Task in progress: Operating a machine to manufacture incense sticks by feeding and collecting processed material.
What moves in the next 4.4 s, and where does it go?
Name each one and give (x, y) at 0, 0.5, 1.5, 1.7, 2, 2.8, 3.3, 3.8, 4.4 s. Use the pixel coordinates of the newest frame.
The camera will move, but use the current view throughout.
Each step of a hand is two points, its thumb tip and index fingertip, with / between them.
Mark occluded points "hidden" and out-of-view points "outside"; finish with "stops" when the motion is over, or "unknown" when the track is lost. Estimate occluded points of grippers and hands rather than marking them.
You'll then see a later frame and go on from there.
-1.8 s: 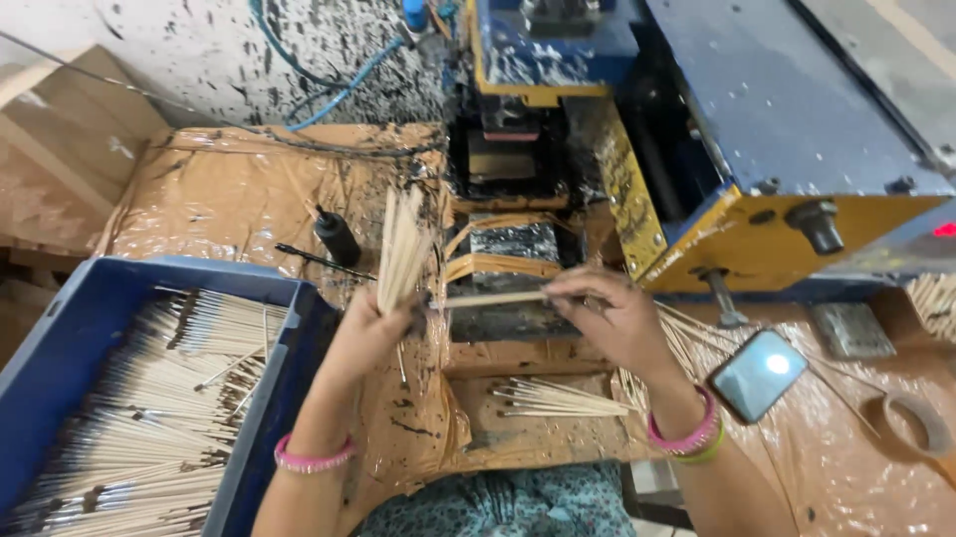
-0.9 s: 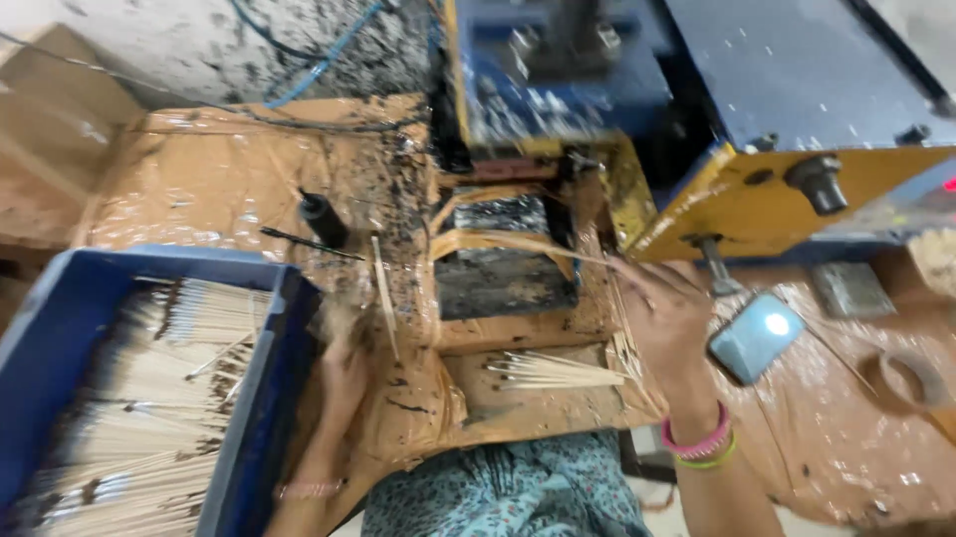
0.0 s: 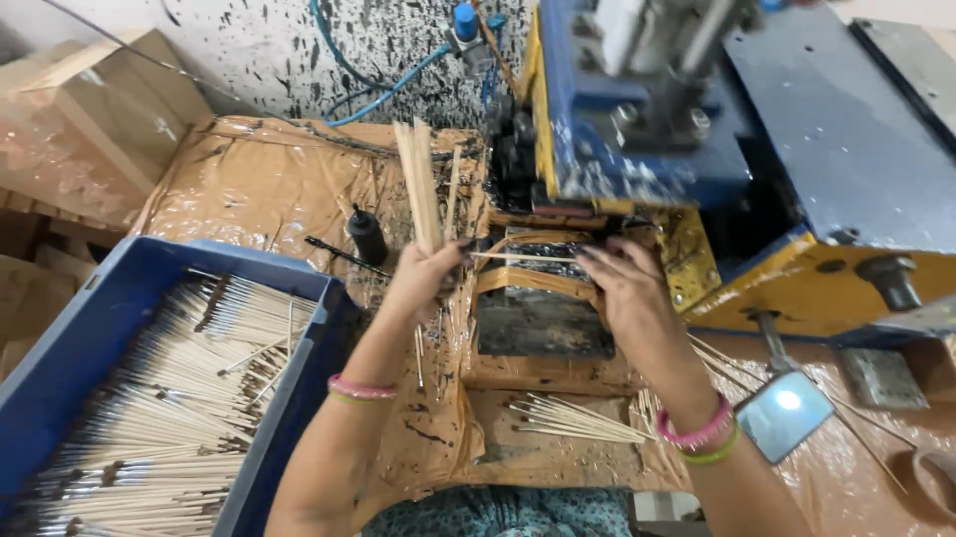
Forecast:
bundle of thin wooden sticks: (423, 194) (425, 231) (423, 194) (434, 193) (423, 203) (432, 234) (439, 196) (315, 370) (426, 198)
thin wooden stick: (530, 257) (548, 268) hidden hidden hidden hidden hidden hidden hidden
thin wooden stick: hidden hidden hidden hidden hidden (529, 288) (502, 255) hidden hidden
left hand: (462, 244)/(465, 255) (451, 276)/(466, 275) (452, 248)/(455, 262) (462, 246)/(463, 266) (444, 255)/(459, 260) (451, 279)/(452, 302) (461, 245)/(465, 266) (365, 385)/(369, 366) (443, 250)/(449, 277)
right hand: (604, 276)/(579, 256) (630, 299)/(616, 281) (597, 282)/(575, 260) (608, 283)/(591, 266) (611, 287)/(595, 265) (607, 311)/(589, 294) (602, 289)/(599, 290) (700, 401)/(703, 371) (594, 272)/(570, 262)

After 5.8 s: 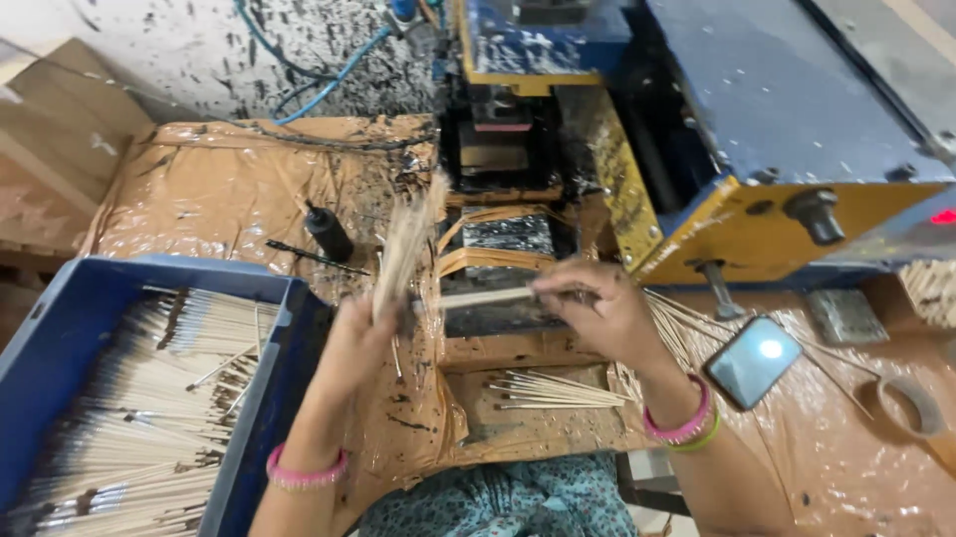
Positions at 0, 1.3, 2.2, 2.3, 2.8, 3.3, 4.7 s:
bundle of thin wooden sticks: (403, 254) (499, 362) (391, 191) (364, 211) (511, 364) (350, 208) (414, 191)
thin wooden stick: hidden (544, 361) (489, 236) (501, 250) hidden hidden hidden
left hand: (401, 304)/(407, 320) (454, 384)/(446, 385) (411, 236)/(427, 250) (389, 257)/(408, 259) (469, 386)/(478, 388) (375, 262)/(391, 271) (434, 228)/(446, 208)
right hand: (551, 294)/(539, 279) (588, 363)/(581, 326) (569, 252)/(553, 235) (587, 264)/(571, 247) (598, 368)/(586, 357) (538, 276)/(525, 262) (580, 256)/(558, 218)

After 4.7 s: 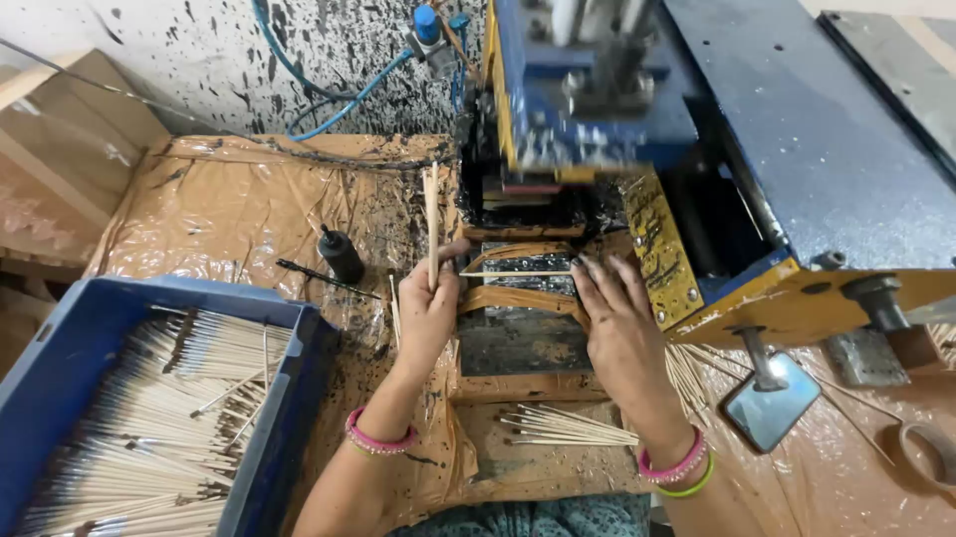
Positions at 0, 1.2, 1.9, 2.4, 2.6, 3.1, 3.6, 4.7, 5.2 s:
bundle of thin wooden sticks: (432, 227) (512, 388) (438, 219) (350, 332) (495, 378) (413, 216) (412, 228) (409, 218) (453, 213)
thin wooden stick: hidden hidden hidden hidden hidden hidden hidden (486, 271) (522, 264)
left hand: (451, 265)/(464, 245) (472, 407)/(474, 414) (454, 263)/(453, 282) (358, 366)/(369, 364) (450, 412)/(449, 422) (434, 262)/(437, 279) (429, 272)/(439, 284) (422, 269)/(429, 278) (453, 265)/(460, 270)
right hand: (602, 302)/(580, 262) (583, 392)/(570, 360) (590, 296)/(581, 285) (683, 376)/(683, 353) (631, 397)/(633, 390) (581, 287)/(554, 270) (580, 287)/(562, 268) (568, 278)/(544, 265) (594, 283)/(579, 267)

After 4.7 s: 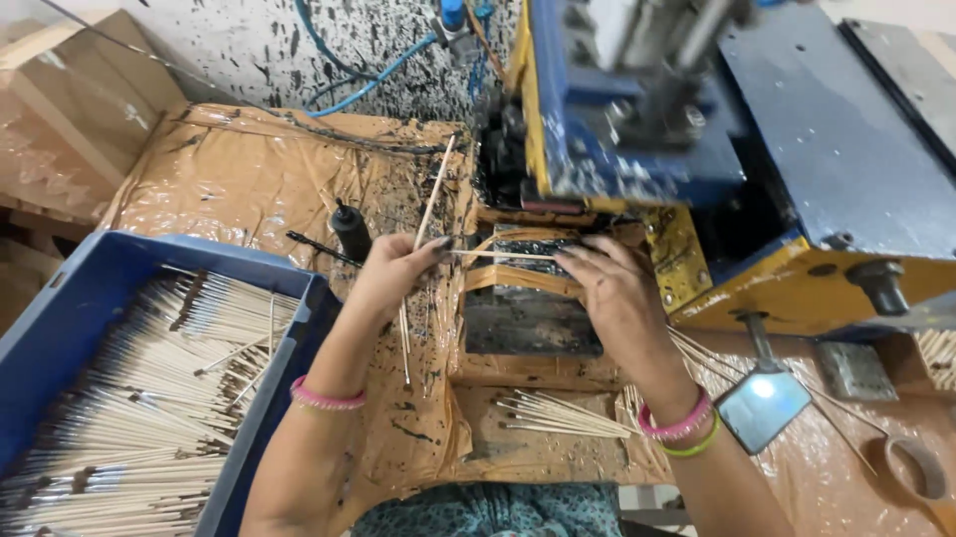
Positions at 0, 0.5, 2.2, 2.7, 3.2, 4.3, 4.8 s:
bundle of thin wooden sticks: (433, 197) (476, 196) hidden hidden hidden hidden hidden
thick bundle of wooden sticks: hidden hidden (238, 311) (184, 319) (73, 313) (443, 391) (409, 406)
thin wooden stick: (505, 255) (540, 253) hidden hidden hidden hidden hidden
thin wooden stick: hidden hidden hidden hidden hidden (508, 357) (471, 380)
left hand: (441, 249)/(447, 259) (471, 247)/(478, 253) (215, 319)/(224, 307) (166, 333)/(162, 338) (173, 355)/(155, 332) (445, 431)/(449, 407) (414, 422)/(417, 398)
right hand: (586, 267)/(563, 253) (610, 277)/(596, 260) (649, 322)/(638, 302) outside/(431, 499) unknown

